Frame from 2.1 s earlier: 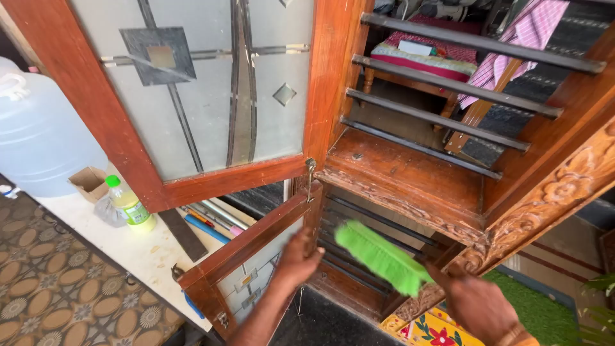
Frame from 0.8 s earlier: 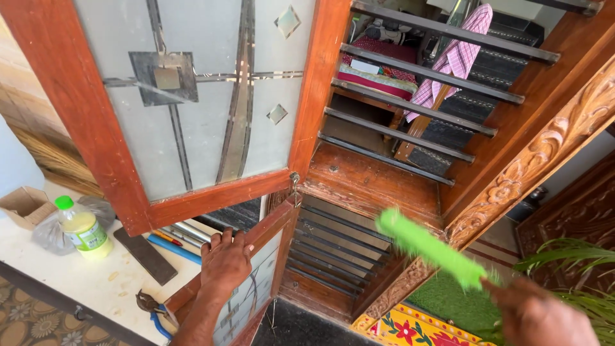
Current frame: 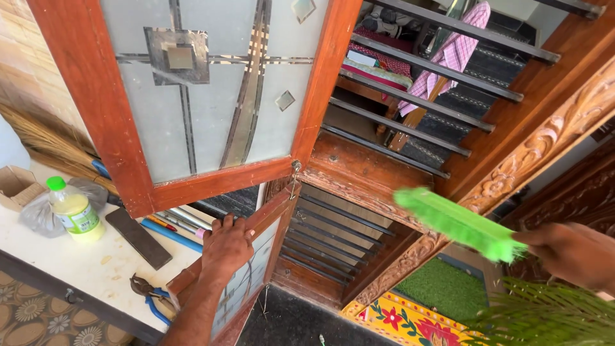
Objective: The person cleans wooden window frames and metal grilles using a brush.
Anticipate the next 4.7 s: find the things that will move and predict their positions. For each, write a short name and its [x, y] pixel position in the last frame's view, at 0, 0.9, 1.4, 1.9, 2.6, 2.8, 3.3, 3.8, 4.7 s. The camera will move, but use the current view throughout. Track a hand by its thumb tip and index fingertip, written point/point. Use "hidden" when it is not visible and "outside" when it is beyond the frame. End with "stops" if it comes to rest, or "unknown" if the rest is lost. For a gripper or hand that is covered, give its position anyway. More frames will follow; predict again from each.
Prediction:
green hand brush: [476, 231] [366, 227] [342, 204] [330, 244] [391, 284] [403, 297] [392, 333] [393, 344] [369, 244]
left hand: [248, 233]/[241, 221] [374, 246]/[374, 249] [351, 221]/[350, 212] [339, 269]/[332, 252] [384, 317]/[389, 286] [394, 328]/[399, 297] outside/[383, 336] outside/[388, 337] [378, 256]/[385, 259]
right hand: [531, 246]/[512, 236] [376, 258]/[372, 252] [356, 232]/[351, 226] [343, 284]/[336, 267] [381, 320]/[374, 308] [389, 337]/[385, 328] outside outside [386, 278]/[379, 274]

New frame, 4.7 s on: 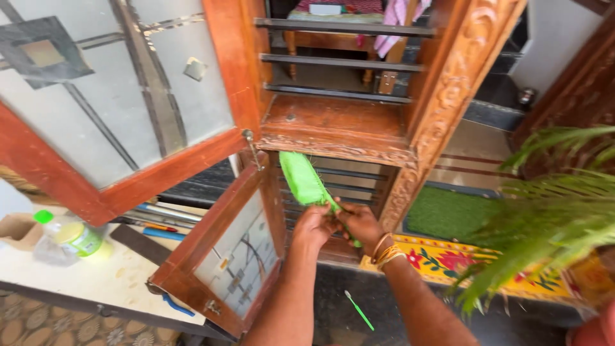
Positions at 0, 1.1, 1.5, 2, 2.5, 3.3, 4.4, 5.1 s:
green hand brush: [315, 192] [285, 147] [291, 154] [280, 142] [287, 145] [291, 156] [278, 162] [274, 160]
left hand: [329, 200]/[335, 200] [309, 150]/[308, 152] [311, 157]/[314, 159] [282, 151]/[282, 153] [296, 157]/[295, 158] [303, 169]/[298, 168] [287, 172]/[293, 165] [295, 169]/[296, 167]
right hand: [338, 213]/[332, 213] [322, 151]/[311, 139] [309, 156]/[307, 162] [282, 142]/[287, 144] [291, 135]/[292, 141] [293, 153]/[297, 154] [297, 161]/[296, 162] [314, 158]/[311, 162]

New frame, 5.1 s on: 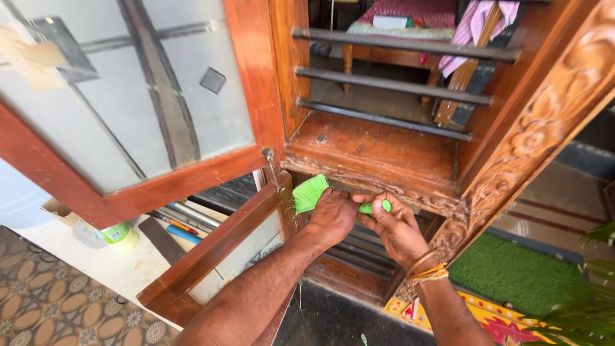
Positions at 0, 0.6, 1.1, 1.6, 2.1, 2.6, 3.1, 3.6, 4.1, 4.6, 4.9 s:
green hand brush: [322, 196] [322, 216] [345, 240] [384, 261] [357, 268] [354, 265] [359, 270] [402, 257] [430, 271] [318, 292] [313, 276]
left hand: [349, 212]/[350, 210] [354, 244]/[355, 238] [392, 277]/[379, 280] [374, 274]/[383, 265] [346, 269]/[348, 268] [345, 270]/[345, 266] [344, 279]/[347, 282] [375, 266]/[380, 267] [375, 315]/[379, 300] outside [308, 305]/[318, 303]
right hand: [376, 202]/[371, 207] [391, 243]/[386, 246] [436, 299]/[428, 297] [377, 272]/[380, 262] [357, 271]/[346, 284] [350, 268]/[349, 267] [352, 272]/[350, 275] [392, 259]/[394, 257] [410, 274]/[409, 275] [321, 322]/[320, 294] [327, 322]/[330, 278]

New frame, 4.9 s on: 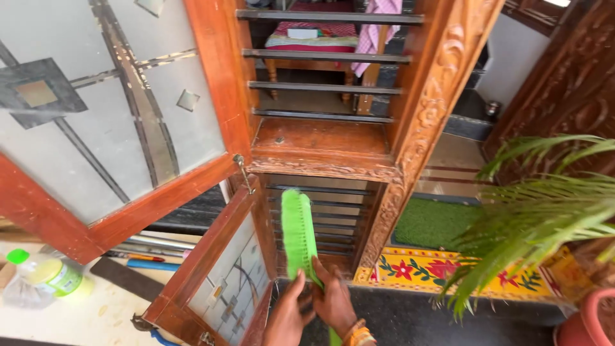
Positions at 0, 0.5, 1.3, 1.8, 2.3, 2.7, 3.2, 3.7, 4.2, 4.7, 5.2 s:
green hand brush: [304, 254] [305, 200] [369, 212] [323, 184] [333, 188] [379, 199] [311, 187] [362, 207] [332, 219] [304, 185] [368, 217]
left hand: [301, 275]/[308, 274] [313, 216]/[314, 219] [371, 235]/[371, 224] [320, 186]/[313, 168] [347, 211]/[337, 200] [401, 228]/[388, 212] [329, 216]/[324, 210] [371, 233]/[367, 227] [352, 238]/[346, 239] [311, 213]/[315, 206] [386, 256]/[382, 251]
right hand: [315, 286]/[316, 255] [314, 242]/[318, 224] [370, 260]/[373, 251] [316, 219]/[312, 217] [339, 227]/[340, 227] [361, 236]/[364, 233] [315, 227]/[314, 231] [365, 244]/[366, 240] [353, 253]/[348, 251] [318, 209]/[316, 207] [358, 255]/[360, 248]

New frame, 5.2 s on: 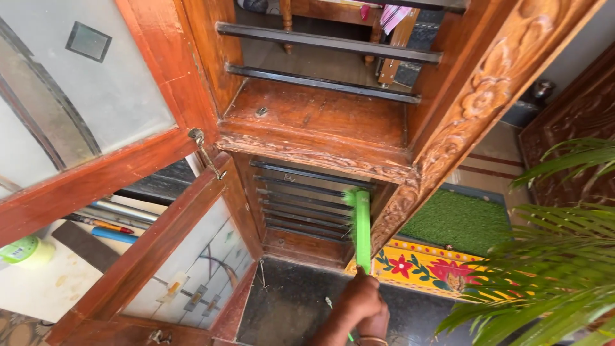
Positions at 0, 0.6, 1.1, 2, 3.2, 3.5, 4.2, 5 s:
green hand brush: [362, 240] [290, 220] [302, 213] [359, 243] [320, 243] [312, 218] [360, 248] [357, 259]
left hand: [380, 304]/[377, 293] [307, 260]/[309, 247] [311, 252]/[315, 241] [369, 298]/[367, 297] [335, 278]/[331, 284] [332, 257]/[334, 255] [376, 297]/[371, 303] [368, 306]/[370, 297]
right hand: [344, 284]/[348, 273] [301, 274]/[304, 258] [311, 256]/[311, 247] [351, 284]/[353, 284] [324, 292]/[324, 285] [328, 265]/[327, 255] [360, 305]/[365, 302] [359, 308]/[365, 290]

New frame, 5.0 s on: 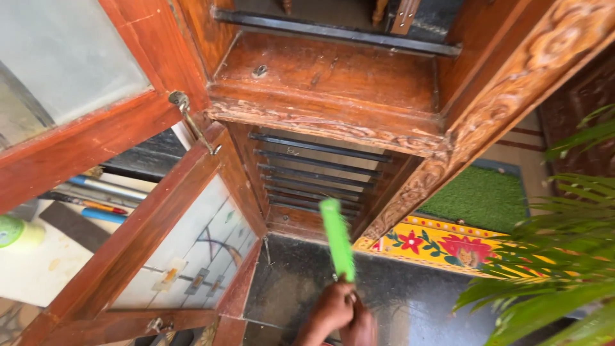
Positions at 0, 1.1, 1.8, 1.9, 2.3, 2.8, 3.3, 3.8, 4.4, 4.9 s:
green hand brush: [340, 248] [346, 220] [325, 221] [327, 217] [344, 213] [358, 238] [318, 229] [318, 219] [340, 252] [335, 237]
left hand: [353, 297]/[355, 287] [360, 261]/[359, 260] [330, 262]/[336, 260] [332, 258]/[338, 257] [358, 261]/[364, 256] [362, 287]/[365, 287] [323, 267]/[327, 254] [336, 264]/[335, 252] [340, 311]/[349, 298] [339, 219]/[336, 183]
right hand: [343, 300]/[349, 281] [347, 269]/[354, 257] [332, 263]/[332, 251] [333, 257]/[333, 248] [350, 260]/[353, 248] [357, 286]/[360, 275] [327, 266]/[326, 259] [327, 256]/[330, 250] [345, 297]/[345, 290] [333, 261]/[334, 258]

